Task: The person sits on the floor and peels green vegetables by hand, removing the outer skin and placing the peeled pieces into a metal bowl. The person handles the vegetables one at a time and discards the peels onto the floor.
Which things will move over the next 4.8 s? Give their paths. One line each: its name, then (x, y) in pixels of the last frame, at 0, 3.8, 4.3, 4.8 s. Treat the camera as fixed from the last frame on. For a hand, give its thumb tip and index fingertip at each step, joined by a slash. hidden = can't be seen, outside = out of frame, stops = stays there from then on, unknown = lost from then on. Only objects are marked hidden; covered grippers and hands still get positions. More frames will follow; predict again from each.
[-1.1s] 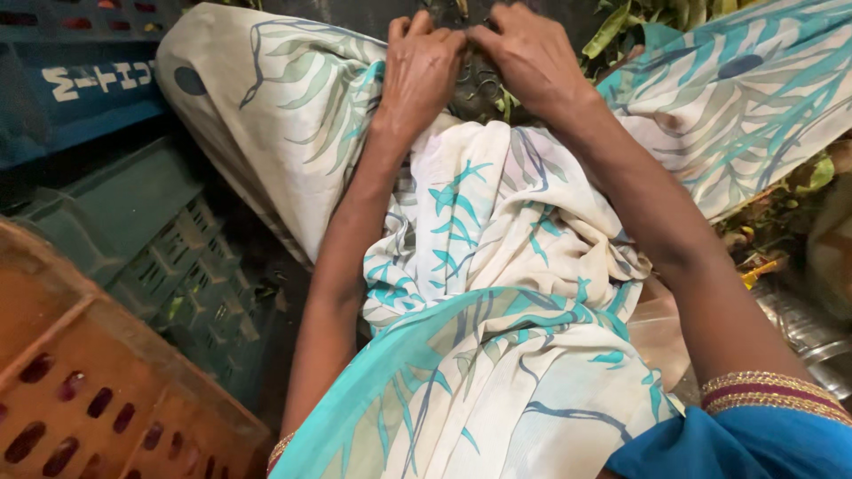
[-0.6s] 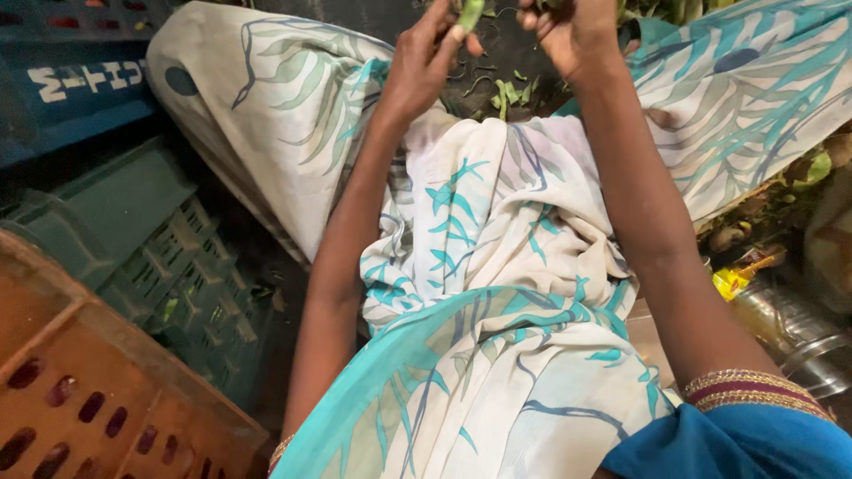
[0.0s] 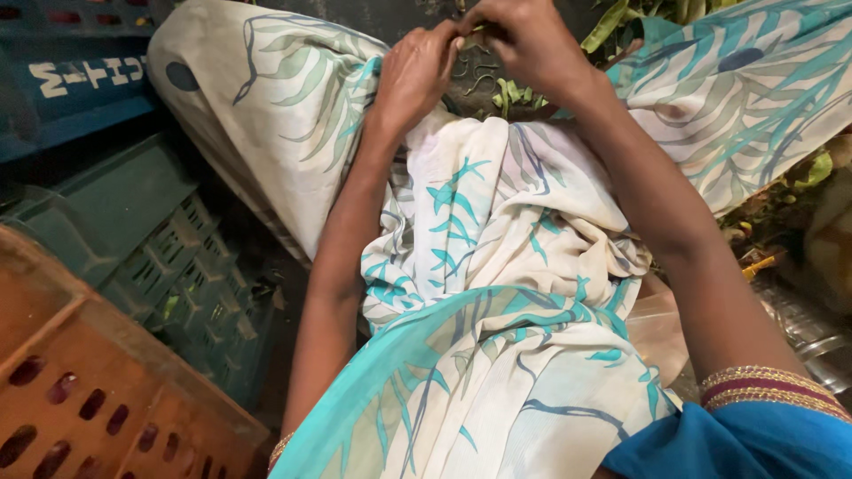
left hand: (456, 45)/(457, 34) (456, 8)/(461, 6) (463, 58)/(466, 17) outside
right hand: (489, 37)/(473, 22) (477, 14)/(478, 11) unknown

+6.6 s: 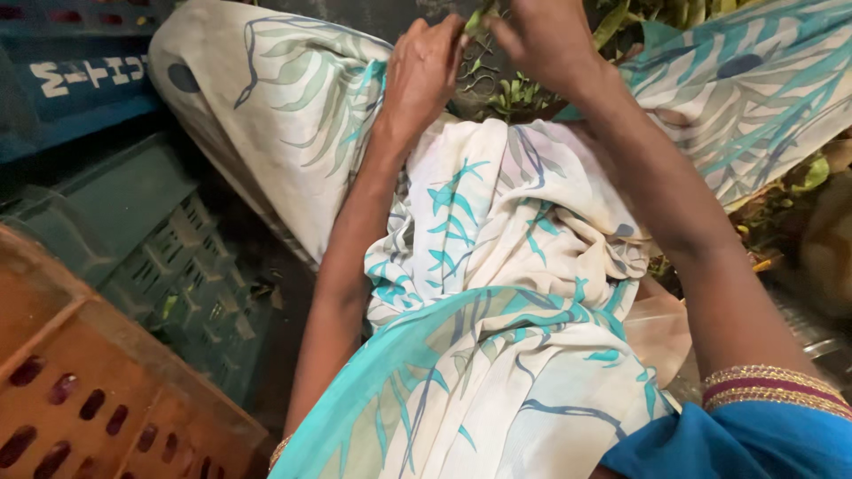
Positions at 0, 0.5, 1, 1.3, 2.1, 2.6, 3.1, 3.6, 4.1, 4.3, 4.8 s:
flat green bean pod: (475, 21) (477, 21) (479, 21) (478, 55) hidden hidden hidden hidden hidden hidden hidden
flat green bean pod: hidden hidden hidden hidden hidden hidden outside (455, 2) (466, 12) (470, 15) (469, 42)
left hand: (462, 41)/(461, 34) outside/(475, 14) (462, 36)/outside (465, 61)/(465, 50) (487, 94)/(488, 57) (450, 30)/(452, 16) (432, 5)/outside (453, 27)/(450, 18) (456, 65)/(473, 44) (452, 14)/outside (463, 41)/(460, 49)

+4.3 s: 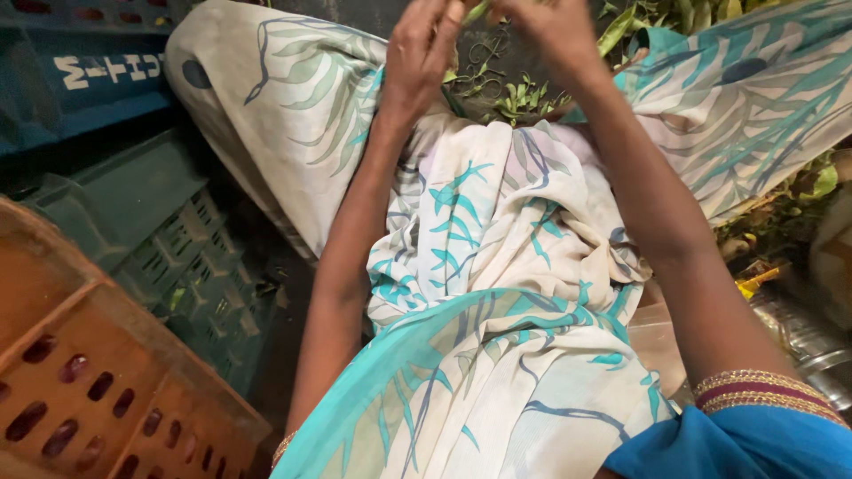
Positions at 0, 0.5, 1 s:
flat green bean pod: (477, 12) (475, 39) (464, 2)
left hand: (458, 10)/outside (469, 38)/(465, 46) (453, 16)/outside
right hand: outside/(502, 9) (491, 43)/(491, 36) outside

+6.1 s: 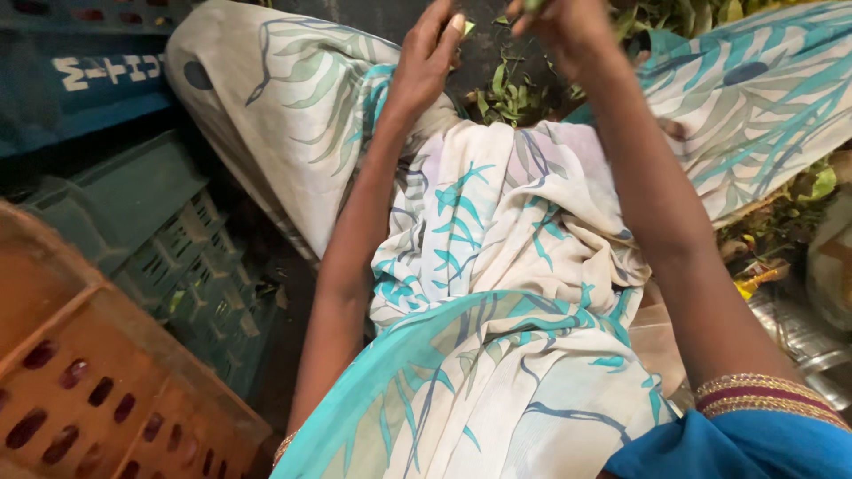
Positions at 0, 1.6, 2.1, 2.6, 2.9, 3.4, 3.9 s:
flat green bean pod: hidden hidden hidden hidden outside (450, 6) (470, 30)
left hand: (456, 18)/(459, 6) outside (464, 71)/(471, 54) outside outside (448, 14)/(445, 23) outside

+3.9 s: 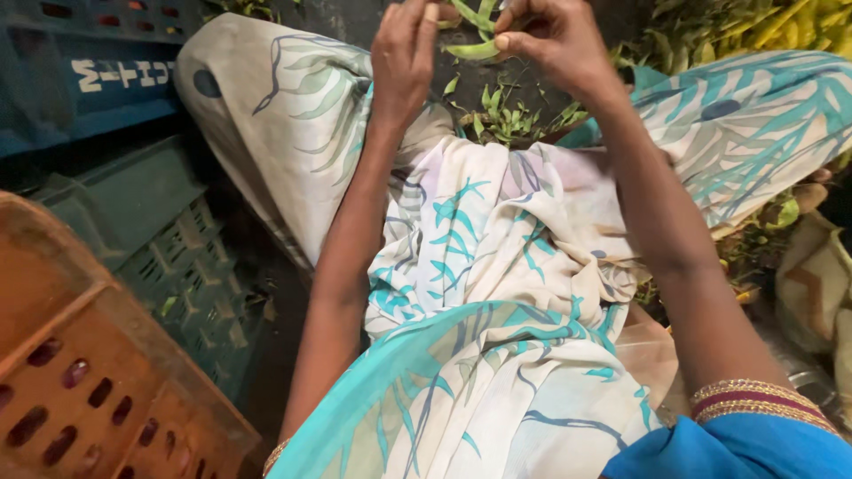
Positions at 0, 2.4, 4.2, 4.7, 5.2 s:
left hand: (440, 18)/(449, 10) (456, 23)/(452, 19) (458, 29)/(474, 39) (471, 57)/(459, 50) (450, 49)/(449, 28)
right hand: (504, 37)/(507, 24) (503, 34)/(505, 34) (525, 9)/(540, 24) (503, 59)/(503, 53) unknown

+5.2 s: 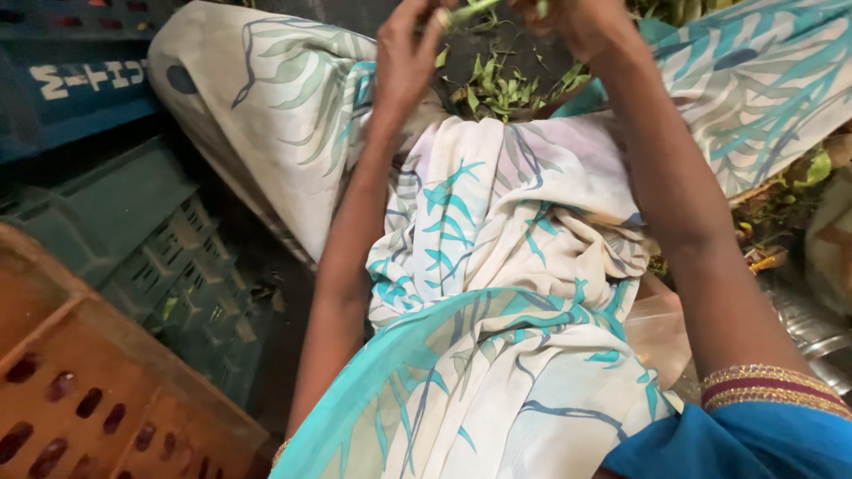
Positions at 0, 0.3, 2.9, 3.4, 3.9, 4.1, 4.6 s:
flat green bean pod: hidden hidden (483, 19) (473, 24) (513, 31) (481, 22) hidden
left hand: (439, 25)/(437, 1) (432, 1)/(456, 11) (456, 21)/(452, 16) (464, 27)/(470, 33) (454, 24)/(455, 2) (468, 39)/(461, 39) (460, 3)/(469, 21)

